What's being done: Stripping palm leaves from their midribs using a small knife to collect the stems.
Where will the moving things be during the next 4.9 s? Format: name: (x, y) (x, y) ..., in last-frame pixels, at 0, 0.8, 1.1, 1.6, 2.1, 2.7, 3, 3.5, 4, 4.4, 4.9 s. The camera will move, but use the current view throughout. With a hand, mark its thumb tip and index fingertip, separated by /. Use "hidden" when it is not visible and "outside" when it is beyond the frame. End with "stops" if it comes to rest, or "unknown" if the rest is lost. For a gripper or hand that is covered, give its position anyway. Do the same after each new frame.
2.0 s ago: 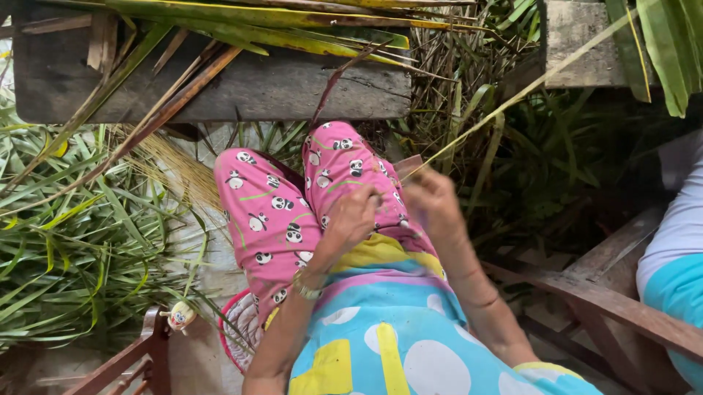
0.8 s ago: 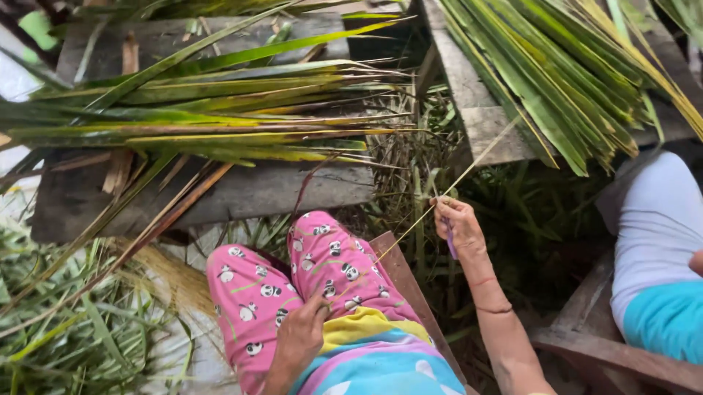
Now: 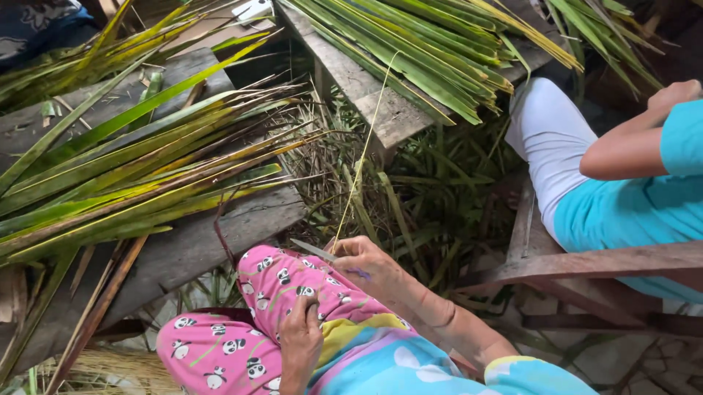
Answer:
small knife with purple handle: (332, 259) (380, 209) (385, 203) (377, 223) (369, 240) (351, 236) (374, 232) (401, 195) (325, 279) (368, 229) (334, 270)
thin palm leaf midrib: (344, 217) (349, 231) (346, 238) (344, 245) (338, 246) (342, 242) (337, 255) (326, 267) (333, 257) (325, 268) (313, 280)
left hand: (312, 307)/(317, 305) (292, 354)/(297, 352) (276, 372)/(281, 373) (290, 336)/(298, 339) (304, 315)/(308, 318) (316, 310)/(319, 311) (299, 336)/(301, 340) (256, 379)/(258, 383) (317, 295)/(318, 297) (296, 330)/(298, 335) (305, 306)/(307, 306)
right hand: (331, 270)/(331, 271) (362, 202)/(359, 203) (372, 189)/(366, 189) (364, 211)/(359, 210) (352, 228)/(344, 220) (347, 241)/(339, 239) (360, 220)/(353, 217) (391, 179)/(385, 181) (328, 289)/(319, 278) (355, 219)/(348, 215) (326, 274)/(320, 267)

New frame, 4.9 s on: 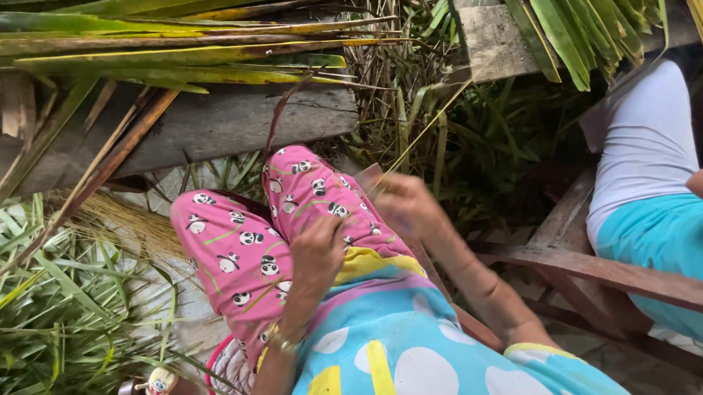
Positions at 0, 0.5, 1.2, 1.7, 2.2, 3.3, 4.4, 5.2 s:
small knife with purple handle: (384, 201) (424, 172) (378, 204) (414, 175) (366, 202) (413, 177) (404, 185) (386, 216)
thin palm leaf midrib: (358, 204) (354, 204) (349, 211) (330, 222) (344, 213) (308, 254) (316, 236) (335, 206)
left hand: (341, 226)/(343, 228) (323, 243)/(323, 249) (343, 227)/(342, 231) (302, 261)/(302, 265) (347, 217)/(349, 218) (295, 272)/(297, 276) (318, 240)/(321, 245) (335, 208)/(337, 212)
right hand: (376, 202)/(369, 193) (413, 149)/(407, 144) (372, 204)/(367, 196) (403, 154)/(400, 151) (364, 208)/(362, 201) (402, 152)/(398, 152) (392, 160)/(385, 157) (370, 202)/(364, 186)

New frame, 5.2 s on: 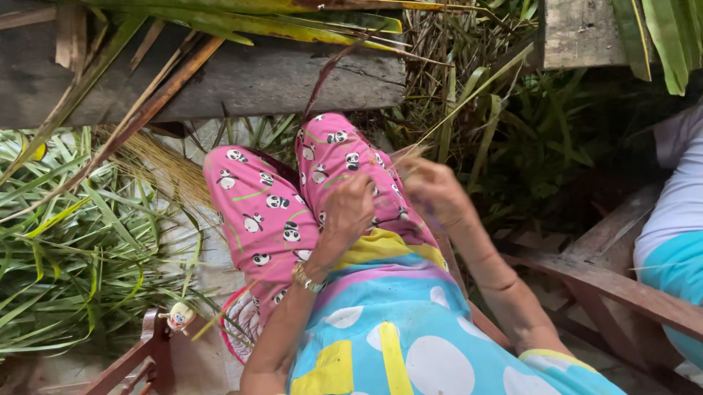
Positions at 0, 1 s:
small knife with purple handle: (420, 202) (453, 160)
thin palm leaf midrib: (368, 183) (337, 227)
left hand: (368, 185)/(369, 190) (338, 232)/(340, 239)
right hand: (405, 185)/(401, 167) (449, 136)/(439, 126)

